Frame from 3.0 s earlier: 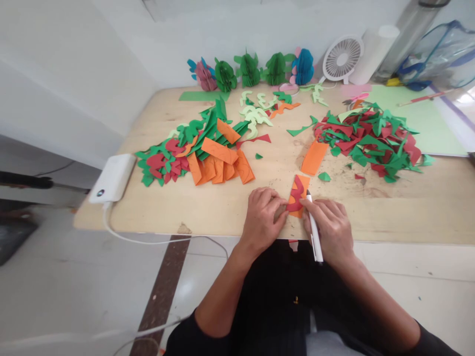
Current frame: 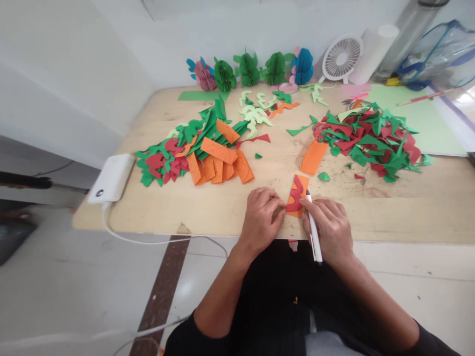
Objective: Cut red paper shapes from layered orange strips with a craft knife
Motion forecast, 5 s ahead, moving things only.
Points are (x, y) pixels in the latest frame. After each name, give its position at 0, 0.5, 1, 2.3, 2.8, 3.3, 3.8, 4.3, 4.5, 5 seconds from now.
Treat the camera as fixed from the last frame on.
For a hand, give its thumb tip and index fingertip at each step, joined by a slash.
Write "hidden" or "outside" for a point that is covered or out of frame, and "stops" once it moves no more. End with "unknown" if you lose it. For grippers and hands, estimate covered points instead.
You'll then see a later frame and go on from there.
left hand: (283, 208)/(286, 209) (283, 208)/(287, 209) (283, 208)/(287, 209) (282, 207)/(286, 209) (286, 208)/(291, 204) (291, 204)/(296, 203) stops

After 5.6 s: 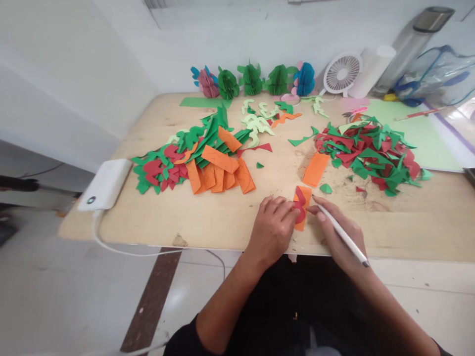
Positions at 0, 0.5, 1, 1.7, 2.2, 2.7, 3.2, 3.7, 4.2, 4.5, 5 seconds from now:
white pen-shaped craft knife: (341, 231) (340, 211) (333, 194) (329, 195) (327, 196) (329, 197) (330, 198) (333, 198) stops
right hand: (318, 214)/(311, 201) (309, 196)/(302, 206) (302, 194)/(304, 197) (300, 195)/(302, 201) (299, 196)/(301, 200) (300, 197)/(302, 201) (301, 197)/(303, 202) (304, 197)/(306, 202) stops

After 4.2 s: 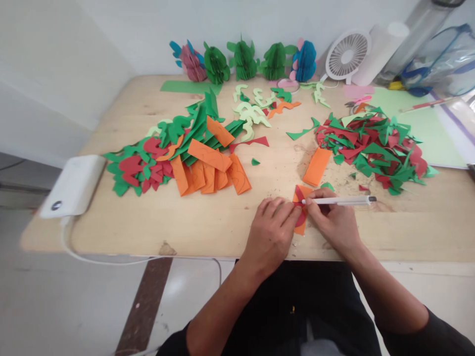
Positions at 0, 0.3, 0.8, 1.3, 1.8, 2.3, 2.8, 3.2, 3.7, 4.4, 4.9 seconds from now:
white pen-shaped craft knife: (338, 201) (339, 201) (339, 201) (340, 200) (339, 201) (336, 200) (333, 199) (346, 204) (334, 241) (329, 244) (329, 244)
right hand: (307, 199)/(308, 205) (307, 199)/(308, 205) (308, 199)/(309, 204) (308, 199)/(310, 204) (306, 198)/(308, 202) (302, 196)/(304, 199) (301, 194)/(301, 196) (311, 197)/(307, 194) (313, 221)/(303, 211) stops

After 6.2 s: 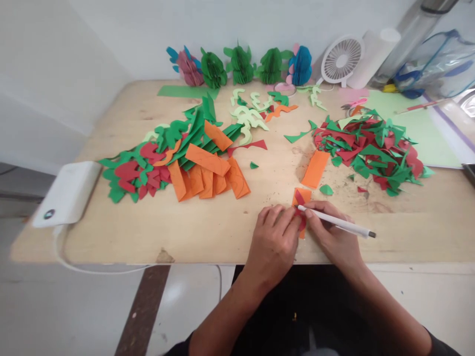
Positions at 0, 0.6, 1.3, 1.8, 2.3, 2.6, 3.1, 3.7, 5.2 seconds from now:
white pen-shaped craft knife: (336, 222) (335, 222) (335, 223) (336, 224) (338, 223) (342, 224) (337, 223) (335, 222) (349, 222)
right hand: (306, 210)/(303, 210) (305, 210)/(303, 211) (306, 212)/(303, 212) (307, 211)/(304, 211) (308, 211)/(305, 212) (312, 211)/(308, 212) (309, 212)/(306, 214) (308, 212)/(306, 214) (319, 209)/(316, 206)

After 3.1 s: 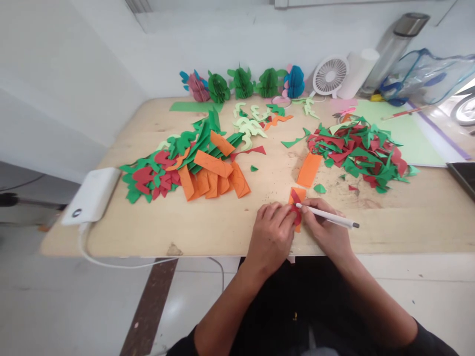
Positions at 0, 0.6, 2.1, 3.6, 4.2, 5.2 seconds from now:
white pen-shaped craft knife: (327, 216) (326, 215) (338, 214) stops
red paper template: (296, 208) (296, 208) (296, 207) (295, 206) (296, 214) (302, 222)
left hand: (293, 222)/(297, 216) (293, 222)/(298, 215) (293, 223)/(298, 217) (297, 216)/(292, 209) (295, 214)/(291, 212) (283, 210)/(284, 212)
right hand: (302, 207)/(300, 209) (301, 207)/(300, 210) (311, 204)/(308, 202) (316, 204)/(310, 199) stops

